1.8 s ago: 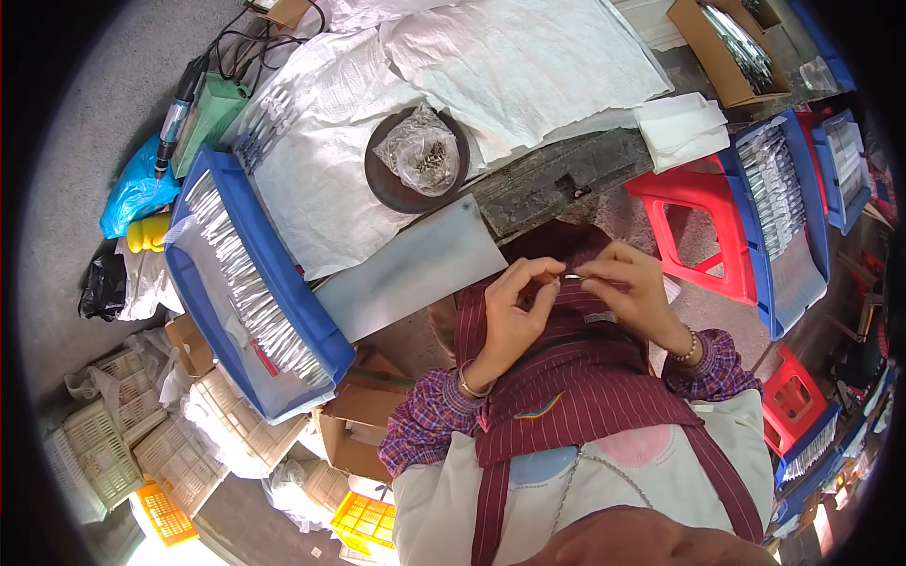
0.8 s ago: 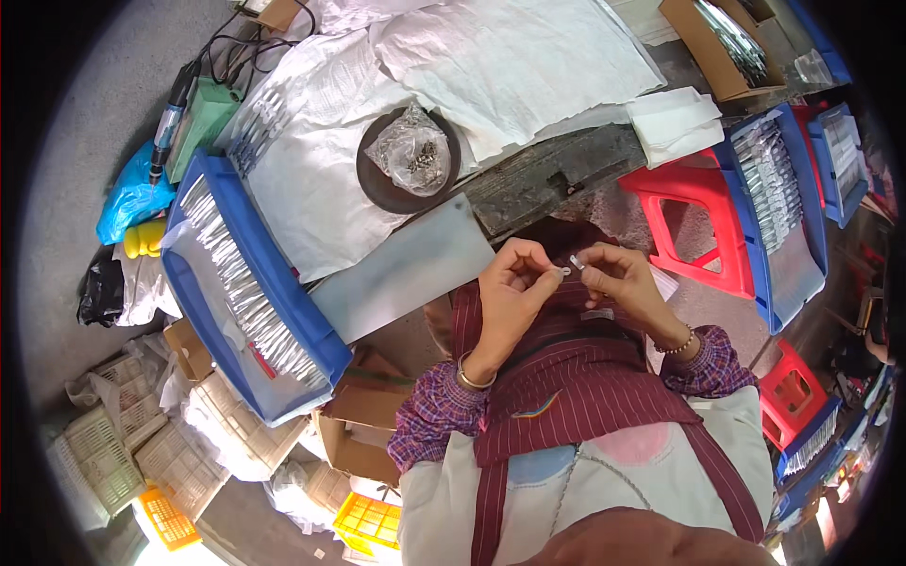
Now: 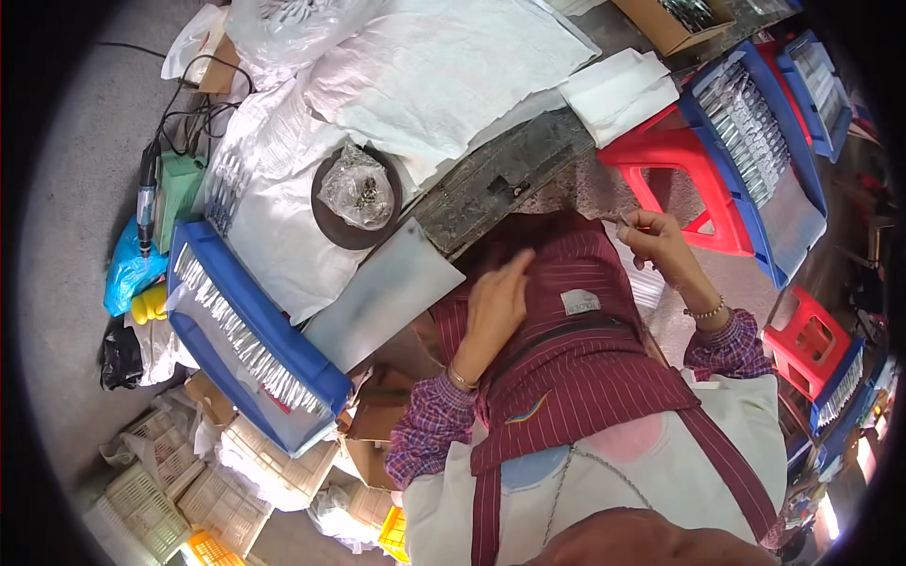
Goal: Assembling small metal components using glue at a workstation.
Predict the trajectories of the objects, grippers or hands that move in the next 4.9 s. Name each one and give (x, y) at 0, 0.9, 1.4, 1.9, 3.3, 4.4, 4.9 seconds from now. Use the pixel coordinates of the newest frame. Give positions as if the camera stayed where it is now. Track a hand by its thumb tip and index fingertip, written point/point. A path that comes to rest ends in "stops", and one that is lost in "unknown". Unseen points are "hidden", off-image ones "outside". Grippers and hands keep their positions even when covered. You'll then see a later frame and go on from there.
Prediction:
long silver metal handle: (624, 222) (751, 40) (729, 2) (687, 158) (508, 285) (492, 268) (511, 266)
left hand: (522, 284)/(523, 265) (458, 318)/(460, 295) (416, 370)/(409, 356) (565, 289)/(571, 257) (520, 297)/(541, 293) (493, 290)/(484, 272) (514, 291)/(509, 279)
right hand: (622, 230)/(620, 234) (745, 43)/(741, 47) (722, 2)/(723, 4) (695, 153)/(686, 138) unknown

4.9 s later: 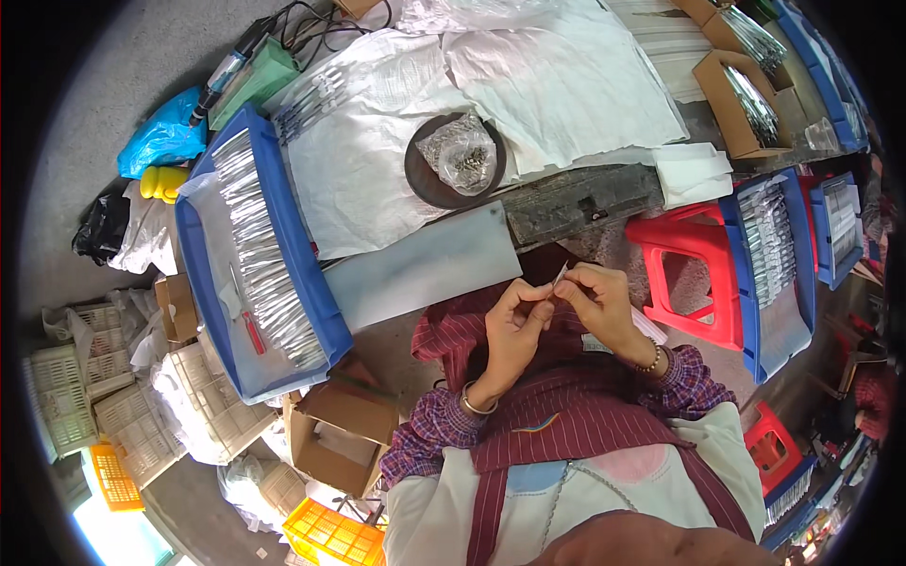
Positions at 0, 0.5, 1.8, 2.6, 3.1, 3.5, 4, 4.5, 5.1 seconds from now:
long silver metal handle: (558, 279) (552, 284) (561, 290) (563, 299) (555, 295) (537, 291) (612, 344) (574, 301) (567, 303)
left hand: (552, 303)/(552, 290) (545, 303)/(544, 288) (551, 310)/(556, 289) (552, 315)/(560, 296) (544, 312)/(549, 292) (529, 307)/(531, 287) (578, 352)/(594, 335) (287, 355)/(285, 346) (290, 363)/(289, 357)
right hand: (557, 287)/(560, 282) (556, 287)/(557, 286) (568, 286)/(568, 305) (577, 273)/(571, 261) (580, 275)/(573, 264) (627, 252)/(614, 231) (573, 298)/(564, 314) (572, 301)/(558, 301) (571, 305)/(553, 302)

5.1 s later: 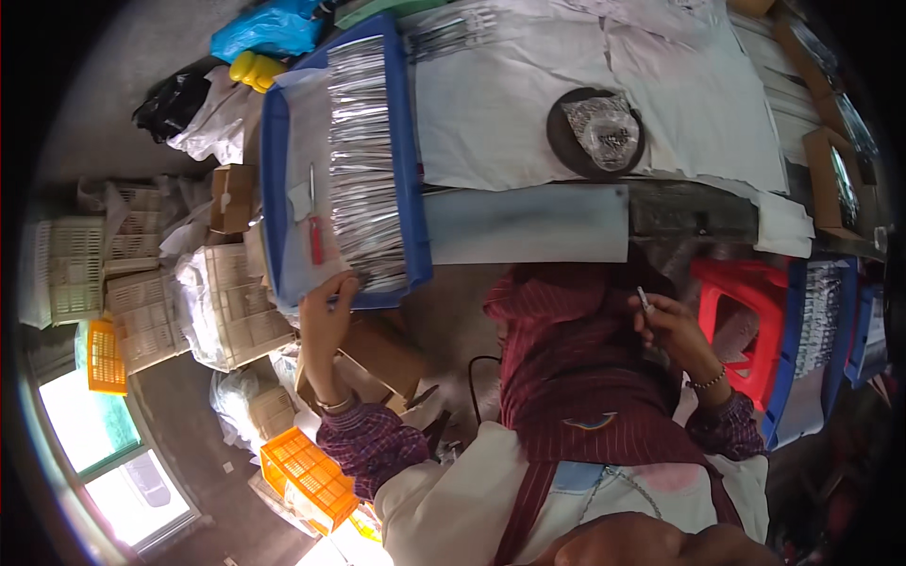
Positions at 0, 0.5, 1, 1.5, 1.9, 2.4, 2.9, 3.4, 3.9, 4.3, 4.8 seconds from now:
long silver metal handle: (646, 307) (653, 310) (653, 303) (662, 296) (677, 295) (665, 332) (683, 308) (656, 308) (645, 314) (642, 314) (637, 315)
short silver metal strip: hidden hidden (354, 292) (375, 302) (369, 303) (340, 282) (427, 258) (557, 295) (635, 319) stops
left hand: (352, 280)/(351, 275) (361, 282)/(359, 282) (358, 302)/(361, 283) (375, 312)/(386, 288) (382, 311)/(388, 289) (360, 286)/(359, 272) (451, 267)/(460, 263) (621, 306)/(629, 306) (629, 305)/(634, 296) stops
right hand: (648, 310)/(632, 302) (655, 306)/(639, 299) (659, 302)/(644, 298) (669, 299)/(661, 301) (682, 298)/(673, 301) (674, 327)/(669, 337) (680, 312)/(670, 306) (656, 313)/(641, 299) (646, 322)/(634, 303) (645, 327)/(635, 304) (639, 328)/(630, 301)

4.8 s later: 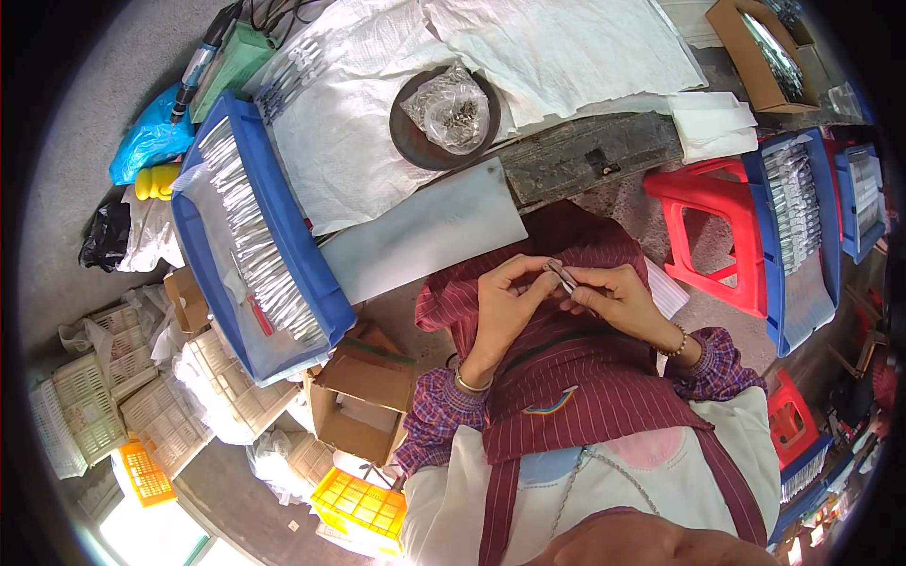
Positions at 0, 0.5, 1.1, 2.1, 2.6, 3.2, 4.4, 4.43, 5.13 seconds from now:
long silver metal handle: (568, 280) (561, 282) (569, 296) (592, 282) (590, 282) (583, 279) (600, 253) stops
left hand: (553, 275)/(556, 261) (551, 272)/(553, 259) (553, 277)/(553, 254) outside unknown
right hand: (576, 292)/(556, 268) (570, 294)/(550, 274) (571, 294)/(552, 292) (592, 297)/(589, 269) (590, 299)/(584, 273) (586, 299)/(580, 271) (602, 270)/(600, 246) stops

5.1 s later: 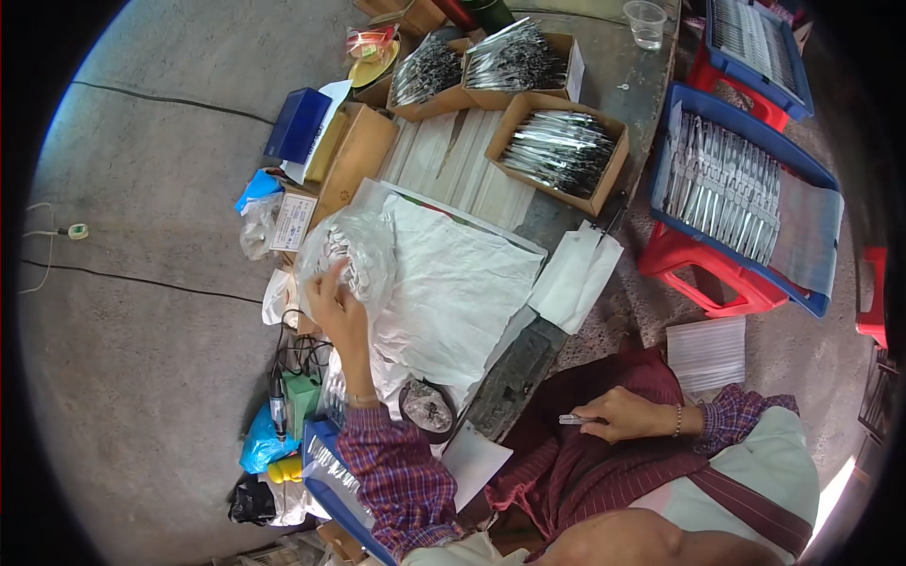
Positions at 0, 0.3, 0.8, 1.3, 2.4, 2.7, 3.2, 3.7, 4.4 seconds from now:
long silver metal handle: (578, 420) (582, 421) (573, 441) (576, 452) (582, 465) (575, 467) (573, 468) (599, 454) (597, 425)
small white plastic tip: hidden (457, 390) (546, 447) (555, 455) (571, 471) (564, 472) (562, 473) (582, 457) (580, 416)
left hand: (343, 291)/(341, 261) (450, 391)/(451, 377) (531, 451)/(536, 441) (542, 457)/(548, 451) (573, 476)/(569, 464) (569, 477)/(563, 464) (566, 478)/(559, 465) (571, 476)/(562, 458) (611, 478)/(614, 465)
right hand: (586, 430)/(579, 417) (592, 431)/(582, 418) (589, 448)/(573, 435) (592, 455)/(572, 445) (600, 468)/(581, 462) (593, 469)/(578, 463) (586, 473)/(573, 463) (604, 461)/(596, 450) (597, 433)/(586, 426)

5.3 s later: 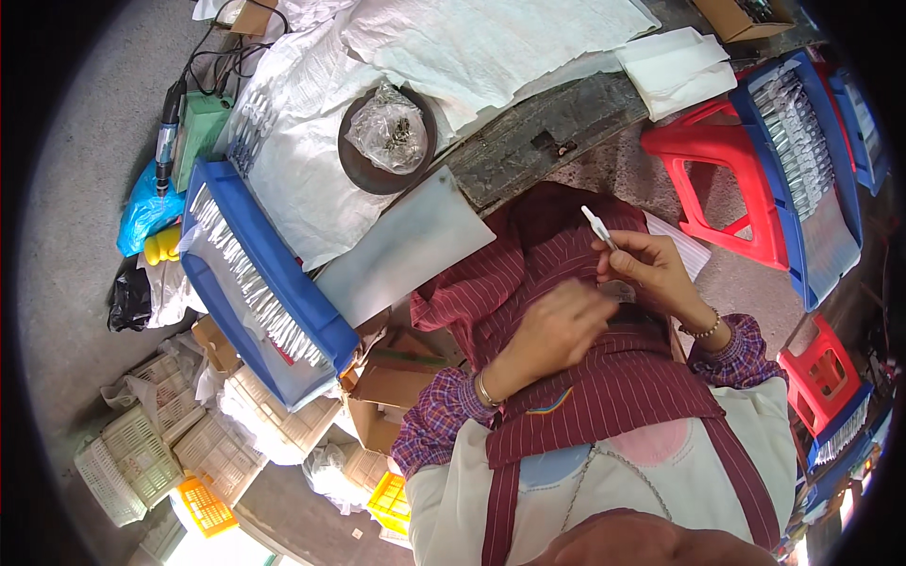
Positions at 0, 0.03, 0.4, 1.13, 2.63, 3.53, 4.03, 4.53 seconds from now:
long silver metal handle: (612, 245) (612, 245) (621, 234) (606, 245) (601, 265) (583, 252) (582, 255) (577, 259)
small white plastic tip: (596, 224) (597, 224) (606, 213) (589, 226) (578, 257) (560, 243) stops
left hand: (605, 347)/(619, 329) (594, 326)/(604, 303) (601, 320)/(617, 296) (610, 338)/(625, 323) (395, 142)/(393, 134) (556, 264)/(557, 251) (557, 259)/(559, 248) (560, 260)/(555, 236)
right hand: (612, 256)/(594, 247) (613, 256)/(595, 247) (621, 246)/(604, 235) (607, 258)/(591, 246) (594, 267)/(587, 268) (583, 260)/(570, 245) (581, 269)/(569, 252) (578, 275)/(571, 253)

